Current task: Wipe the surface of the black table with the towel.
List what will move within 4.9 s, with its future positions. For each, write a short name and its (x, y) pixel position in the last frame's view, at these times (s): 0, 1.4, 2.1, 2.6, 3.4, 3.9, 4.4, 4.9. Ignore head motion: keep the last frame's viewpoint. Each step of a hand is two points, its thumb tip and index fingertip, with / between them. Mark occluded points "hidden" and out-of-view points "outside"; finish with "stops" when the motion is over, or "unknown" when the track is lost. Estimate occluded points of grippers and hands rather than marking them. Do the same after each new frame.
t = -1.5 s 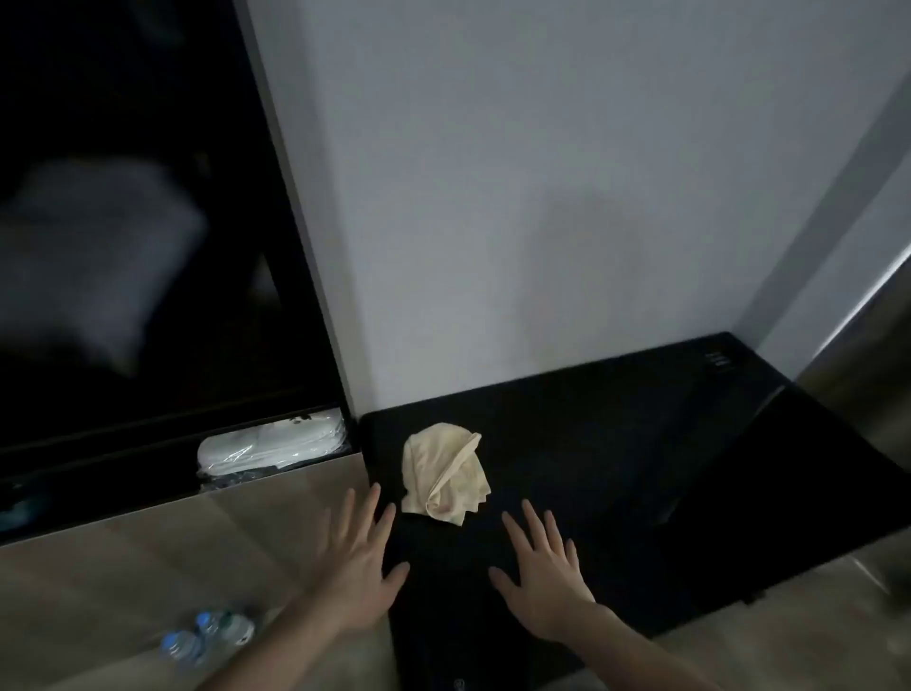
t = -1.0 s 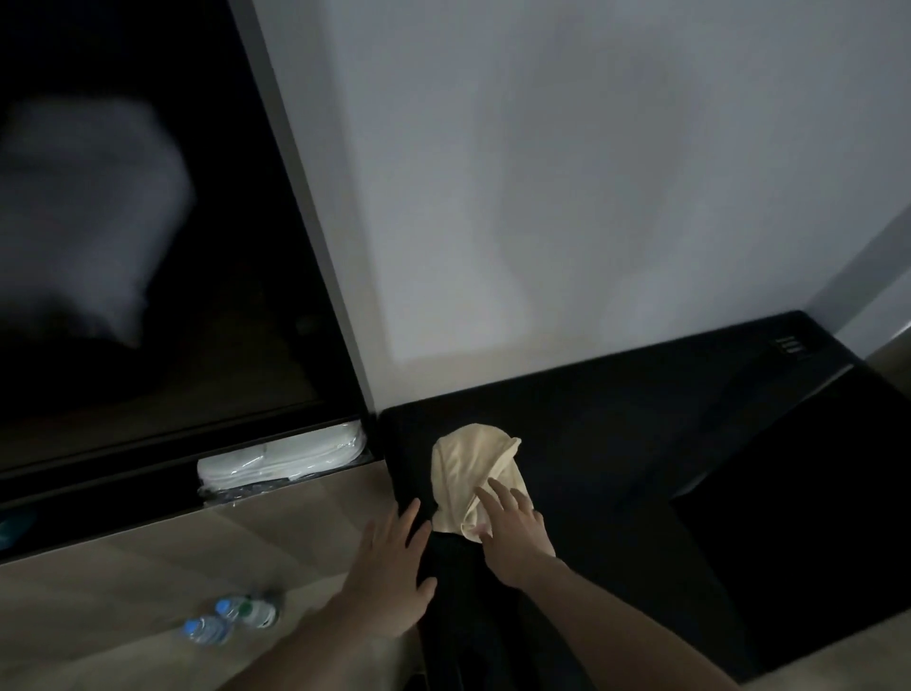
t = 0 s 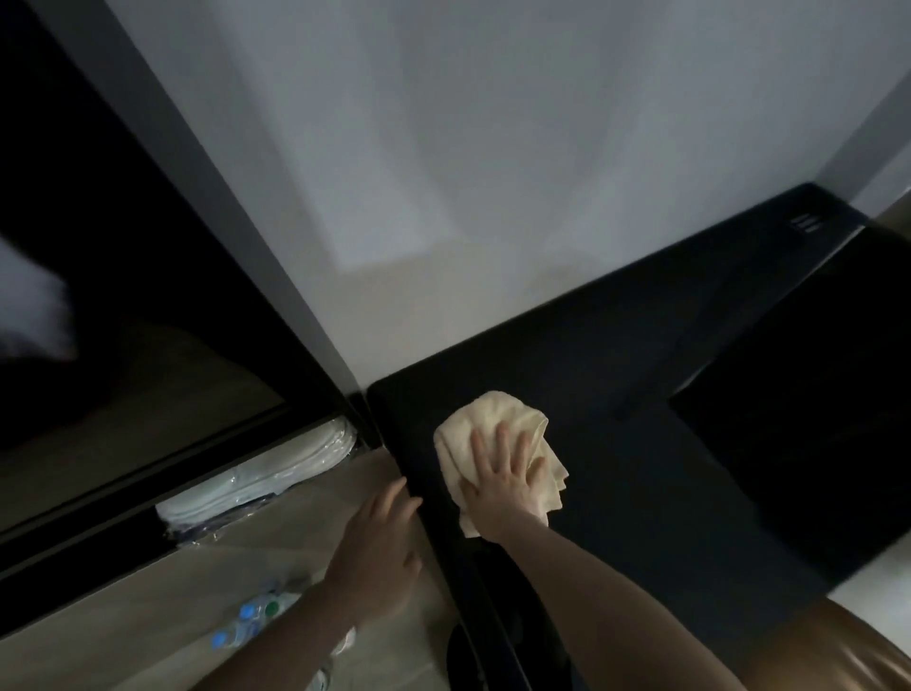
pale yellow towel: (497, 462) outside (823, 553) (858, 547) outside outside outside outside
left hand: (419, 549)/(425, 490) outside/(523, 610) (621, 576)/(614, 493) (655, 577)/(649, 497) (741, 482)/(740, 419) (837, 401)/(831, 347) (866, 389)/(861, 325) (857, 387)/(845, 330)
right hand: (464, 488)/(482, 429) (583, 683)/(638, 634) (719, 541)/(782, 519) (750, 537)/(803, 512) (832, 473)/(895, 465) outside outside outside

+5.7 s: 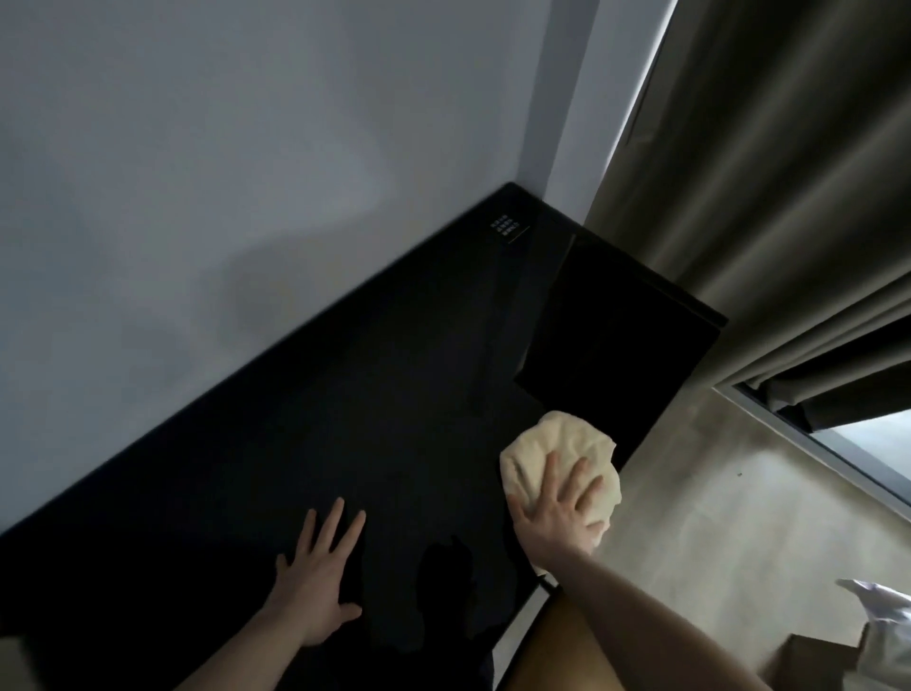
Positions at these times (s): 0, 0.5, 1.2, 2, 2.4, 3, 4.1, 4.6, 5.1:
pale yellow towel: (561, 484) (562, 473) (464, 604) outside outside outside (402, 671) (492, 527) (515, 495)
left hand: (360, 610)/(363, 511) (353, 624)/(364, 512) outside/(248, 629) outside outside outside outside/(244, 613) (333, 586)/(332, 502) (338, 595)/(331, 510)
right hand: (512, 487)/(555, 453) (509, 472)/(558, 441) (411, 602)/(466, 558) outside outside outside (332, 666)/(407, 613) (432, 514)/(491, 485) (455, 495)/(506, 463)

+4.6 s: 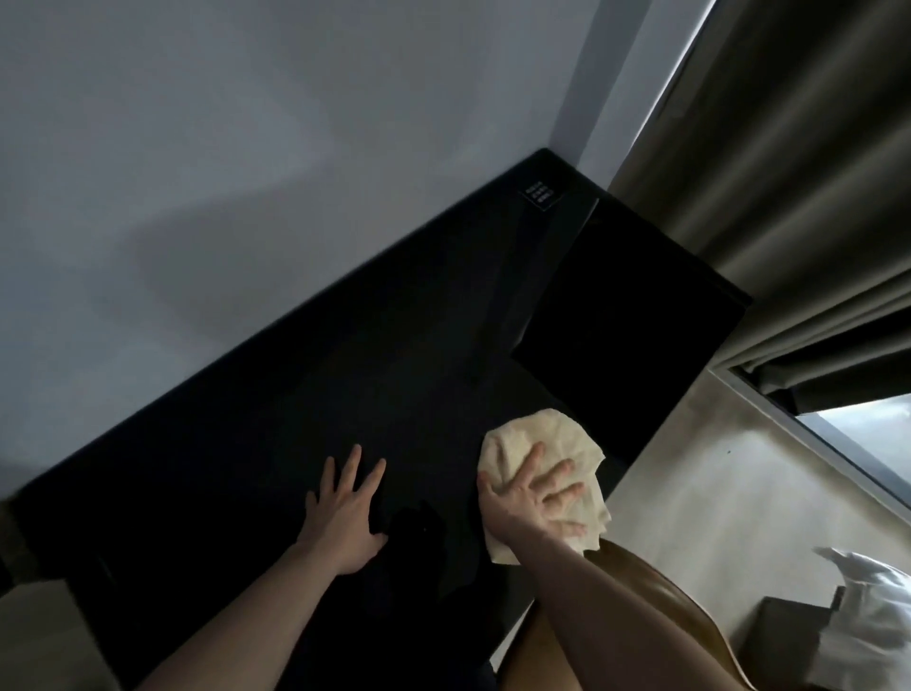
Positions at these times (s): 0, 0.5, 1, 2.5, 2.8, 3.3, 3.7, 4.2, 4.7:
pale yellow towel: (541, 484) (563, 455) (580, 444) (695, 273) (659, 319) (608, 376) (608, 366) (549, 431) (374, 606)
left hand: (388, 534)/(382, 456) (398, 542)/(385, 463) (408, 544)/(387, 470) (525, 333)/(506, 293) (478, 402)/(459, 350) (425, 491)/(421, 417) (420, 487)/(416, 419) (329, 589)/(319, 510) outside/(181, 659)
right hand: (483, 470)/(538, 445) (506, 453)/(553, 425) (521, 441)/(575, 415) (657, 274)/(683, 263) (616, 327)/(643, 311) (564, 391)/(594, 361) (561, 383)/(591, 354) (497, 454)/(530, 416) (309, 659)/(356, 585)

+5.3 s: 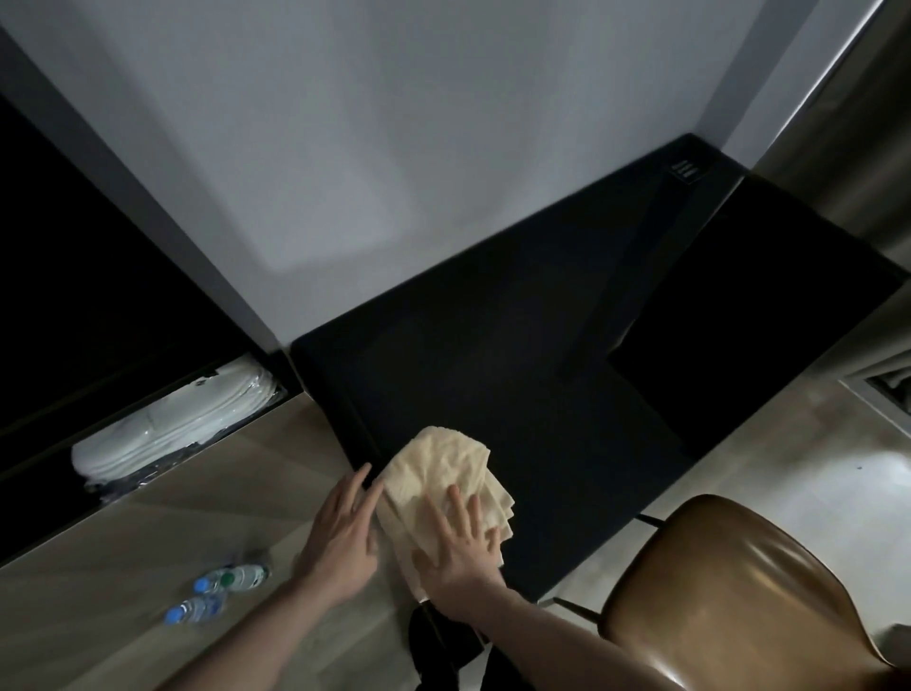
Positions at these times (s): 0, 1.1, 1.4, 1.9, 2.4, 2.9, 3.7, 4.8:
pale yellow towel: (444, 506) (449, 486) (466, 464) (577, 378) (591, 366) (613, 355) (660, 298) (792, 223)
left hand: (372, 533)/(386, 474) (476, 511)/(440, 452) (499, 490)/(452, 445) (610, 396)/(569, 354) (537, 423)/(501, 387) (558, 422)/(516, 382) (625, 374)/(568, 323) (740, 306)/(690, 265)
right hand: (419, 545)/(432, 488) (581, 476)/(582, 430) (601, 430)/(598, 386) (664, 359)/(661, 327) (573, 371)/(569, 334) (586, 378)/(579, 342) (634, 330)/(630, 285) (762, 243)/(764, 212)

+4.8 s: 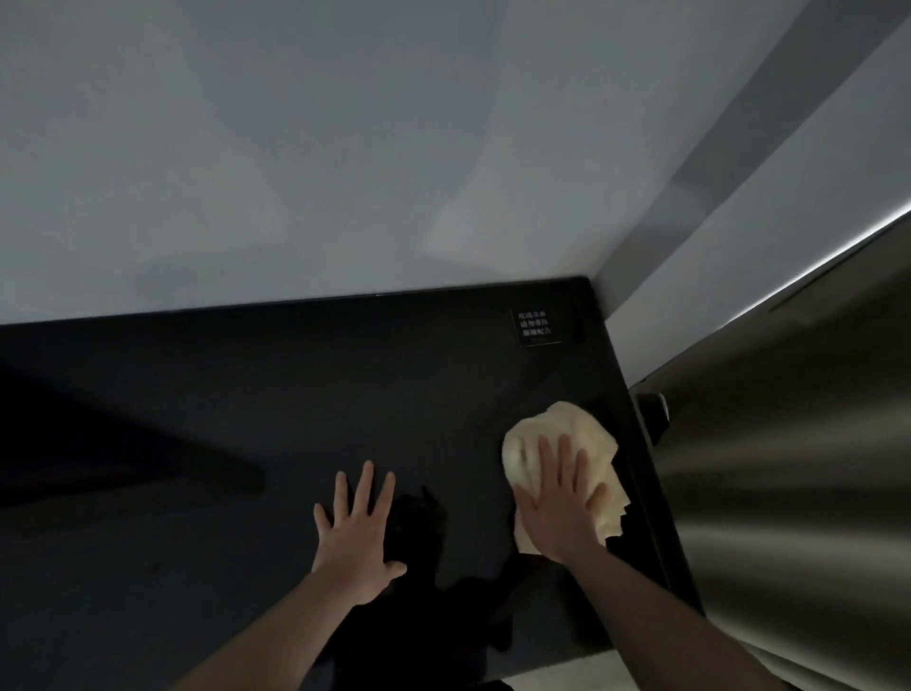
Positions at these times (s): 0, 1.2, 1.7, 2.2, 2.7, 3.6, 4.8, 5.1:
pale yellow towel: (564, 477) (554, 488) (568, 469) (392, 503) (309, 532) (209, 554) outside outside
left hand: (405, 563)/(386, 471) (308, 586)/(310, 484) (304, 582)/(304, 489) (163, 611)/(160, 515) (16, 663)/(42, 541) outside outside outside
right hand: (514, 483)/(546, 441) (506, 483)/(544, 444) (516, 465)/(552, 431) (336, 507)/(383, 465) (252, 534)/(306, 489) (156, 547)/(214, 509) outside outside

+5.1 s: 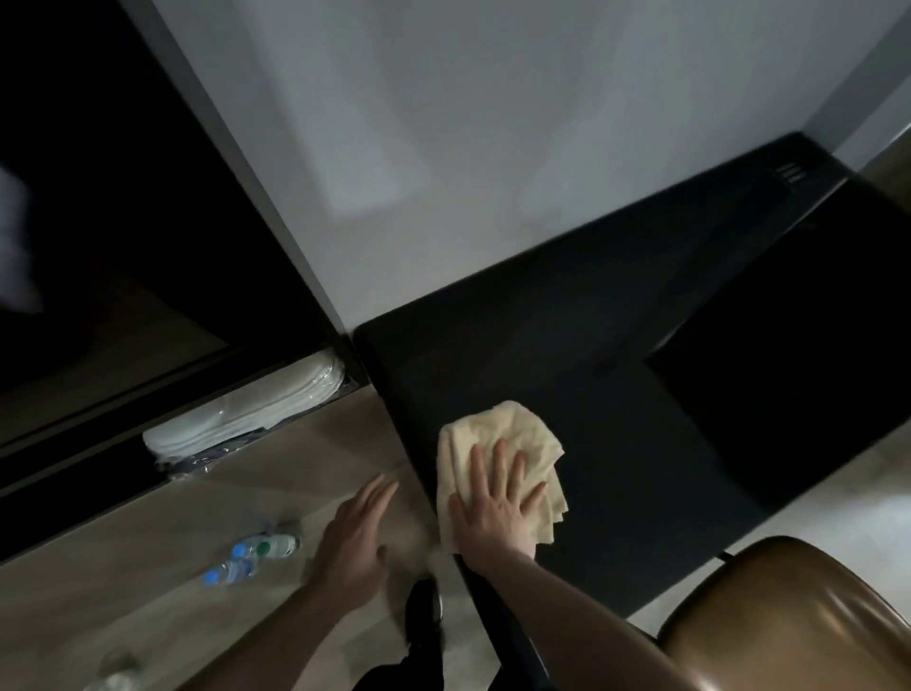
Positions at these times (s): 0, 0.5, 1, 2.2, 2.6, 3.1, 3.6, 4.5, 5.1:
pale yellow towel: (500, 477) (482, 490) (487, 453) (544, 418) (603, 379) (606, 377) (652, 354) (753, 298) (821, 265)
left hand: (379, 551)/(392, 482) (496, 546)/(481, 470) (519, 490)/(482, 436) (578, 434)/(547, 390) (620, 403)/(603, 355) (621, 411)/(588, 363) (675, 395)/(648, 347) (717, 381)/(684, 343) (798, 338)/(762, 303)
right hand: (455, 494)/(480, 445) (546, 509)/(566, 457) (654, 489)/(653, 431) (731, 409)/(723, 365) (744, 412)/(728, 364) (761, 390)/(745, 346) (800, 342)/(782, 303) (738, 326)/(712, 289) (807, 292)/(796, 245)

